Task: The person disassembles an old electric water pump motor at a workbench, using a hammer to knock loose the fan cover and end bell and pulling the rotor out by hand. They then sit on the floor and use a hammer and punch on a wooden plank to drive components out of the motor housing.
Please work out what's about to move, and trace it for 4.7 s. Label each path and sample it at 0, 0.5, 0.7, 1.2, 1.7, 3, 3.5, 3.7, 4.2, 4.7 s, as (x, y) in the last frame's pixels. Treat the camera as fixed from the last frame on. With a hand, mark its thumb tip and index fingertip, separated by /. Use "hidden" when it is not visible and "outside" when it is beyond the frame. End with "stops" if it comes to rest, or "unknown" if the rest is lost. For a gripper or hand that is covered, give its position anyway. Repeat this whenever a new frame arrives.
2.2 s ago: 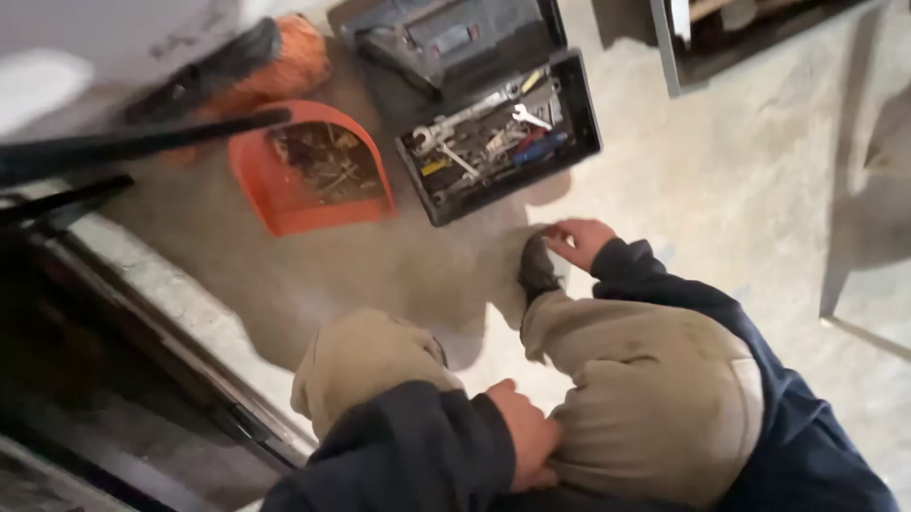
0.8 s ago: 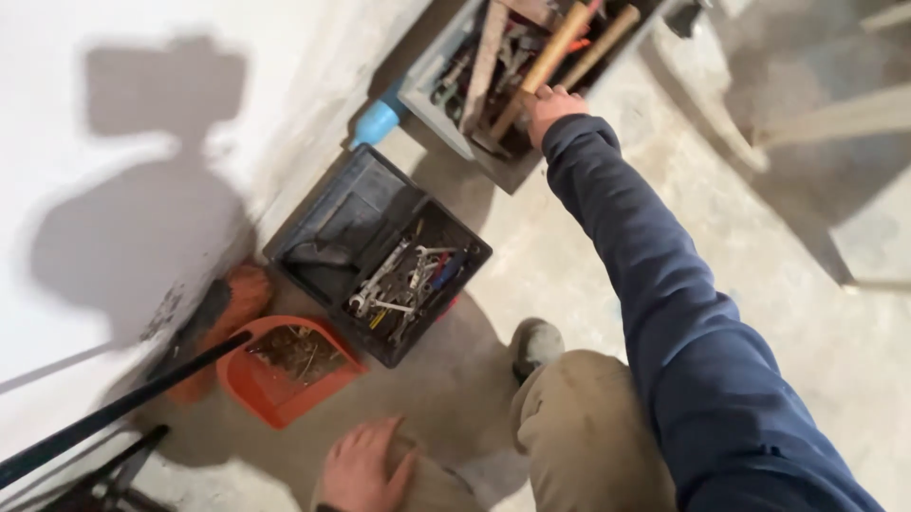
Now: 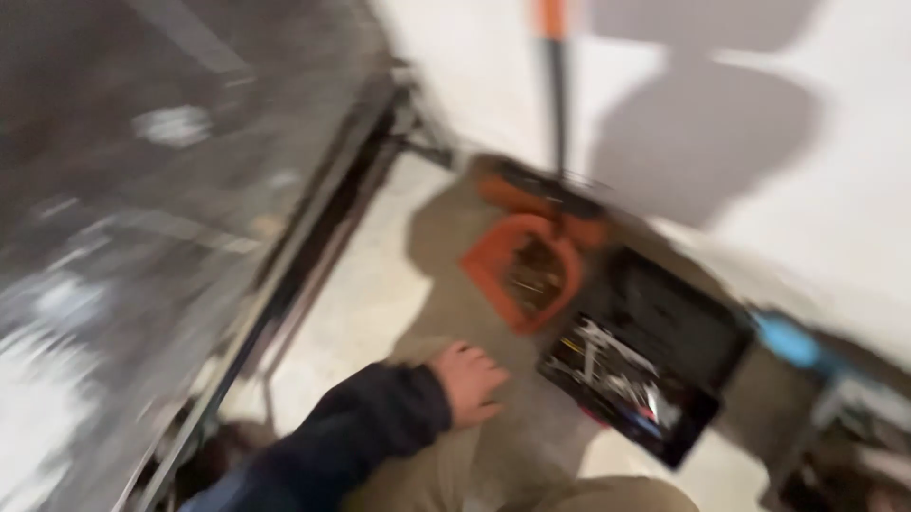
wooden-handled hammer: outside (667, 508) (598, 500) outside hidden hidden hidden hidden hidden hidden
left hand: (496, 412)/(497, 381) outside/(334, 494) outside outside unknown

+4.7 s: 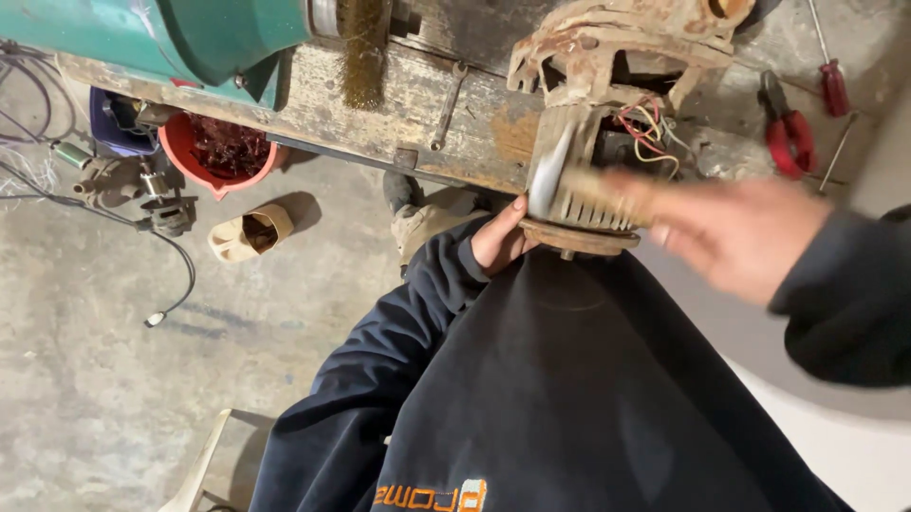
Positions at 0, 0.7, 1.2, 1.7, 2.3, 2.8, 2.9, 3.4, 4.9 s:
wooden-handled hammer: (595, 188) (582, 208) (711, 178) (685, 260) (683, 247) (763, 197) (704, 236) (738, 216) (673, 245)
finned motor housing with stator and wires: (591, 168) (598, 178) (590, 180) (581, 190) (581, 192) (585, 189) (585, 188) (587, 184) (586, 165)
round rusty motor end bell: (576, 239) (579, 248) (570, 252) (550, 268) (549, 272) (552, 269) (553, 268) (556, 266) (543, 257)
rusty pump head with rotor: (626, 47) (626, 54) (625, 54) (639, 51) (644, 49) (649, 47) (652, 47) (658, 43) (649, 66)
left hand: (521, 199)/(567, 192) (523, 202)/(566, 196) (525, 207)/(566, 188) (533, 194)/(547, 178) (537, 203)/(545, 188) (538, 202)/(551, 187) (538, 202)/(552, 187) (538, 200)/(557, 188) (525, 230)/(546, 194)
right hand: (669, 236)/(625, 197) (662, 227)/(609, 166) (768, 236)/(756, 149) (724, 277)/(714, 254) (743, 251)/(731, 235) (769, 235)/(749, 226) (769, 240)/(751, 225) (752, 247)/(743, 236) (685, 274)/(681, 258)

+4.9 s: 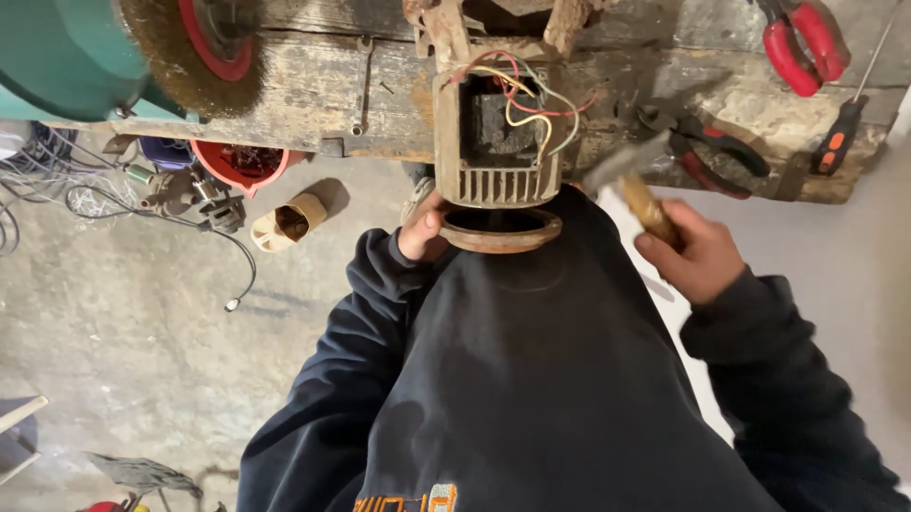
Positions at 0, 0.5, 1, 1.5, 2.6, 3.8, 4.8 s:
wooden-handled hammer: (643, 203) (620, 113) (631, 134) stops
round rusty motor end bell: (500, 232) (501, 238) (501, 237) (489, 249) (483, 381) outside (699, 259)
rusty pump head with rotor: (498, 20) (503, 29) outside stops
left hand: (431, 217)/(474, 170) (432, 228)/(475, 169) (436, 231)/(474, 170) (431, 227)/(478, 197) (486, 342)/(495, 322) (401, 335)/(408, 311) (389, 201)/(415, 191)
right hand: (639, 240)/(639, 220) (613, 144)/(638, 102) (546, 256)/(546, 207) (542, 275)/(527, 255) (476, 398)/(469, 385) (547, 505)/(551, 472) (693, 291)/(670, 282)

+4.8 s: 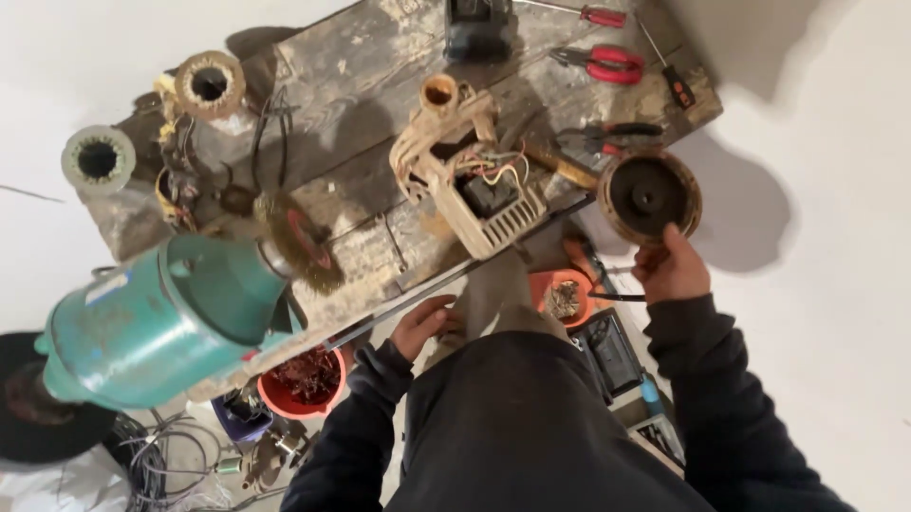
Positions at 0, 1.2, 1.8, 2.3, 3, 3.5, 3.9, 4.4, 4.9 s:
wooden-handled hammer: (558, 165) (558, 165) (544, 157) (566, 144) hidden hidden (536, 47) stops
finned motor housing with stator and wires: (491, 203) (489, 225) (495, 214) (493, 213) (491, 210) (494, 207) (523, 249) (541, 295) (514, 327)
round rusty motor end bell: (648, 198) outside outside stops
rusty pump head with rotor: (441, 135) (441, 135) (441, 135) (441, 135) (441, 135) (433, 125) (430, 124) (437, 120) (403, 99)
left hand: (441, 313)/(453, 300) (413, 227)/(460, 200) (422, 211)/(469, 185) (422, 209)/(468, 183) (420, 205)/(468, 175) (425, 204)/(468, 172) (452, 243)/(495, 212) (467, 284)/(514, 257) (453, 312)/(491, 294)
right hand: (674, 224)/(656, 231) outside (566, 187)/(567, 150) (587, 167)/(591, 144) (475, 113)/(449, 27) (419, 111)/(414, 85) (417, 110)/(413, 86) (417, 118)/(416, 82) (386, 95)/(387, 65)

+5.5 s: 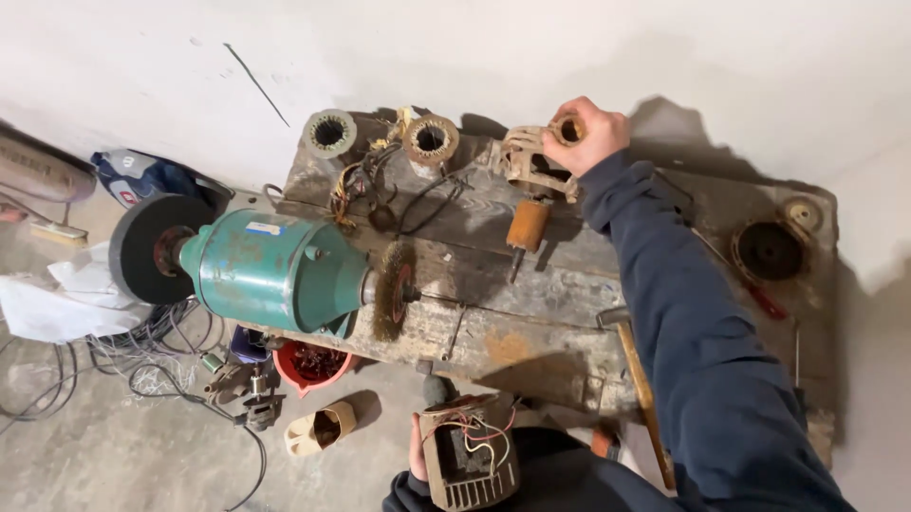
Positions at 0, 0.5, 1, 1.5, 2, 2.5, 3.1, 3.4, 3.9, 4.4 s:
finned motor housing with stator and wires: (471, 455) (484, 404) (524, 397) (552, 370) (578, 343) (590, 351) (592, 360) (548, 390) (534, 414) (572, 467)
rusty pump head with rotor: (541, 164) (530, 168) (548, 184) (540, 225) stops
left hand: (421, 424)/(464, 423) (428, 366)/(477, 358) (471, 352)/(518, 350) (497, 347)/(532, 342) (482, 362)/(509, 331) (564, 413)/(540, 392) (523, 395)/(523, 344) (479, 364)/(527, 339) (458, 392)/(513, 344) outside/(540, 373)
right hand: (545, 129)/(560, 116) (523, 148)/(538, 131) (558, 215)/(578, 170) (570, 401)/(594, 351) (629, 341)/(587, 321) (638, 357)/(604, 337) (669, 389)/(625, 350) (571, 448)/(598, 359) outside/(597, 414) (580, 490)/(566, 399)

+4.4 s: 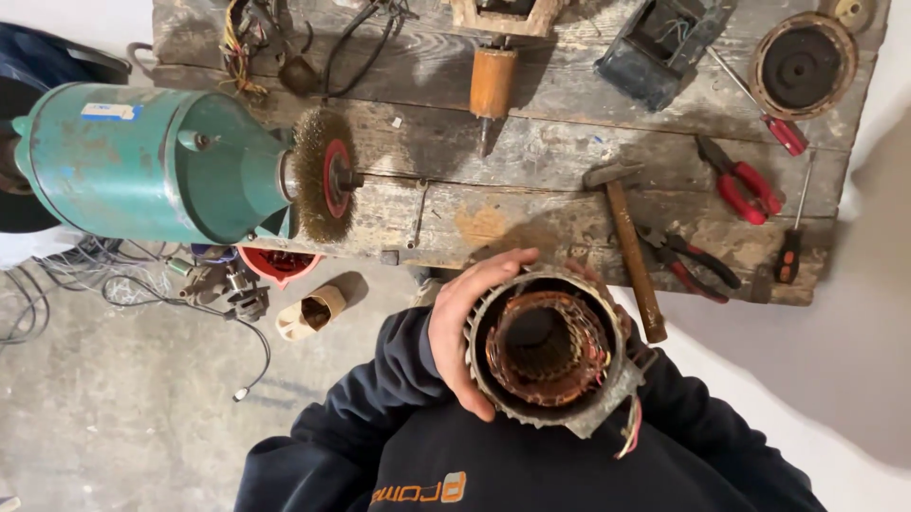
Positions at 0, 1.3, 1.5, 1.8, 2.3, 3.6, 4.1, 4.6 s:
wooden-handled hammer: (629, 242) (629, 242) (629, 242) (629, 242) (629, 242) (627, 234) (670, 267) (633, 323)
finned motor housing with stator and wires: (548, 348) (533, 311) (533, 353) (538, 372) (519, 369) (447, 342) (482, 313) (402, 310)
left hand: (487, 414)/(507, 256) (484, 373)/(473, 240) (469, 422)/(481, 263) (464, 468)/(483, 302) (438, 458)/(463, 292) (398, 246)/(490, 235) (410, 249)/(509, 245) (350, 238)/(436, 237)
right hand: (558, 363)/(542, 272) (593, 318)/(548, 264) (601, 314)/(552, 268) (608, 317)/(558, 269) (604, 310)/(548, 273) (635, 301)/(660, 305) (632, 320)/(630, 312) (577, 354)/(575, 358)

